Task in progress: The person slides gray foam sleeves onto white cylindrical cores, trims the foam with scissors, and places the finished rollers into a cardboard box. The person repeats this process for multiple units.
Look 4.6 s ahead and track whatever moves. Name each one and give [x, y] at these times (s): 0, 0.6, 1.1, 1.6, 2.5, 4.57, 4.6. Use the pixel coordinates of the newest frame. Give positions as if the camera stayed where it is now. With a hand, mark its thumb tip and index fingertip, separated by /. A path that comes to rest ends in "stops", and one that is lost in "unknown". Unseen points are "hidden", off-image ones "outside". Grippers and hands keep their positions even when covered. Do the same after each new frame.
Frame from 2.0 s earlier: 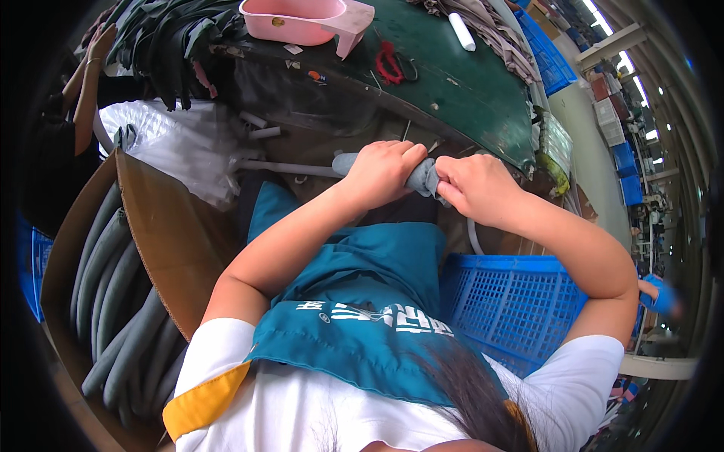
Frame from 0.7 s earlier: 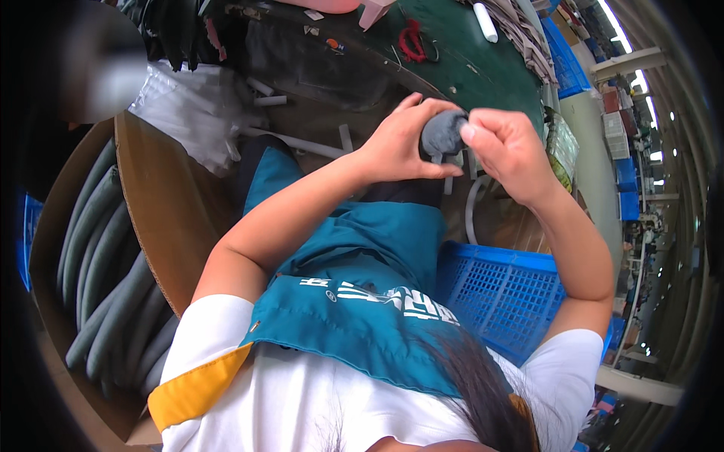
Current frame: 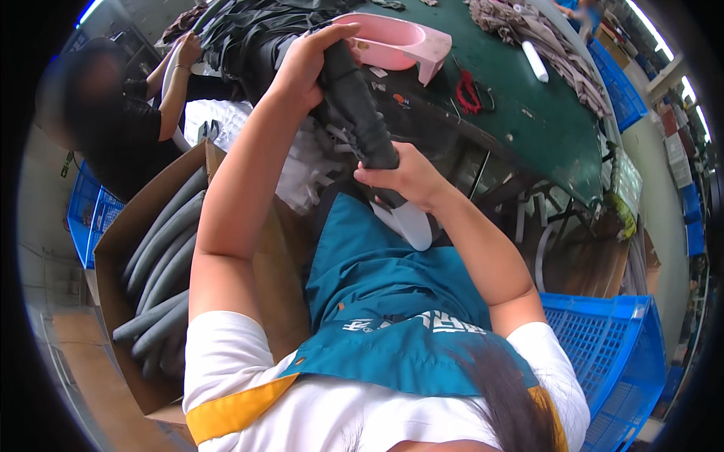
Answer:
gray fabric sleeve on foam core: [356, 111] [417, 114] [385, 122] [401, 209] [389, 238] [373, 249] [376, 246]
long white foam tube: [402, 226] [413, 228] [421, 237] [408, 166] [433, 175] [423, 171] [423, 170]
left hand: [345, 28]/[345, 38] outside/[369, 1] [363, 3]/[357, 18] [362, 251]/[362, 234] [379, 274]/[374, 266] [365, 291]/[361, 275] [371, 285]/[368, 270]
right hand: [361, 178]/[366, 168] [404, 190]/[406, 171] [384, 191]/[379, 167] [459, 185]/[452, 164] [415, 188]/[416, 192] [434, 176]/[410, 181] [433, 178]/[408, 182]

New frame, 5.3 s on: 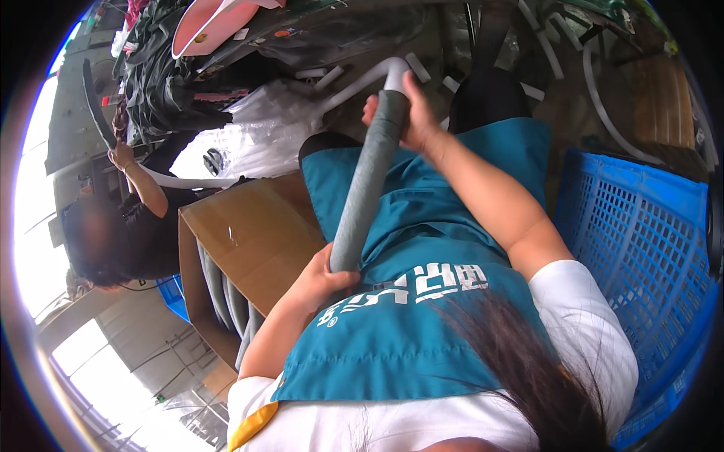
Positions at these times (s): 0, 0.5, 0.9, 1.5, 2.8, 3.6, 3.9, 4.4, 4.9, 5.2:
gray fabric sleeve on foam core: [359, 209] [368, 211] [367, 211] [345, 257] [306, 254] [299, 271] [301, 271] [301, 271] [299, 282] [296, 281]
long white foam tube: [356, 86] [375, 78] [369, 76] [337, 77] [346, 81] [347, 89] [350, 90] [350, 99] [386, 100] [386, 100]
red-handled scissors: hidden hidden hidden hidden outside [406, 181] [384, 181] [386, 185] [437, 16] outside
left hand: [361, 277]/[359, 253] [354, 293]/[358, 268] [358, 293]/[354, 257] [362, 221]/[377, 203] [310, 164]/[339, 171] [316, 171]/[334, 175] [326, 177]/[338, 182] [325, 176]/[339, 183] [307, 246]/[349, 196] [315, 239]/[342, 215]
right hand: [398, 76]/[377, 94] [406, 80]/[406, 88] [387, 88]/[388, 98] [345, 144]/[338, 146] outside [380, 199]/[379, 186] [350, 193]/[366, 190] [352, 200]/[384, 200] [399, 28]/[424, 12] outside

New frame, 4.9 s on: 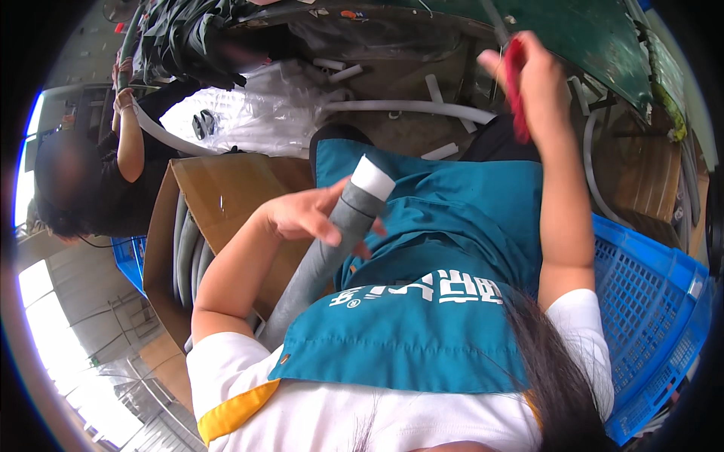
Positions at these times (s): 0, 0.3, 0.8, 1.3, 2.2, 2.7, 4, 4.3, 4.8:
gray fabric sleeve on foam core: [315, 271] [311, 270] [362, 221] [383, 241] [364, 265] [323, 265] hidden hidden hidden
red-handled scissors: [512, 62] [553, 23] [558, 29] stops
gray fabric sleeve: hidden hidden hidden hidden hidden hidden [218, 40] [214, 28] [270, 27]
left hand: [344, 235]/[381, 194] [354, 229]/[370, 211] [405, 206]/[397, 196] [384, 273]/[392, 248] [376, 293]/[401, 238] [325, 290]/[343, 245] [214, 42]/[209, 53] [197, 40]/[212, 39] [326, 47]/[348, 57]
right hand: [484, 59]/[505, 55] [549, 12]/outside [428, 74]/[426, 73] [479, 175]/[465, 145] [450, 218]/[442, 202] [377, 241]/[369, 231] [448, 38]/outside unknown

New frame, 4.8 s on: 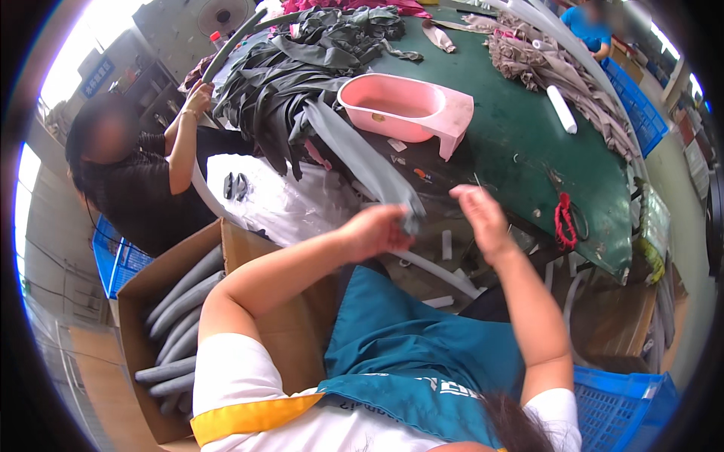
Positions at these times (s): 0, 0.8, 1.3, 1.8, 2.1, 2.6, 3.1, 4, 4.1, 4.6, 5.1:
long white foam tube: [430, 267] [430, 267] [430, 267] [430, 267] [430, 267] [430, 267] [430, 267] [430, 267] [386, 248] [367, 227] [457, 261]
gray fabric sleeve: [362, 160] [328, 59] [339, 59] [340, 58] [359, 139] [384, 165] [367, 232] [381, 266] [380, 266] [364, 266] [391, 232]
left hand: [400, 203]/[410, 216] [372, 84]/[369, 81] [393, 116]/[384, 114] [373, 85]/[371, 67] [379, 86]/[379, 83] [398, 100]/[395, 95] [422, 245]/[429, 233] [403, 256]/[401, 255] [404, 253]/[403, 253] [401, 259]/[404, 255] [390, 230]/[387, 222]
right hand: [461, 200]/[458, 193] [494, 251]/[484, 253] [521, 289]/[515, 288] [513, 285]/[506, 284] [516, 296]/[509, 295] [503, 299]/[495, 299] [474, 249]/[470, 252] [459, 270]/[458, 287] [462, 270]/[463, 285] [447, 277]/[455, 275] [511, 275]/[533, 255]

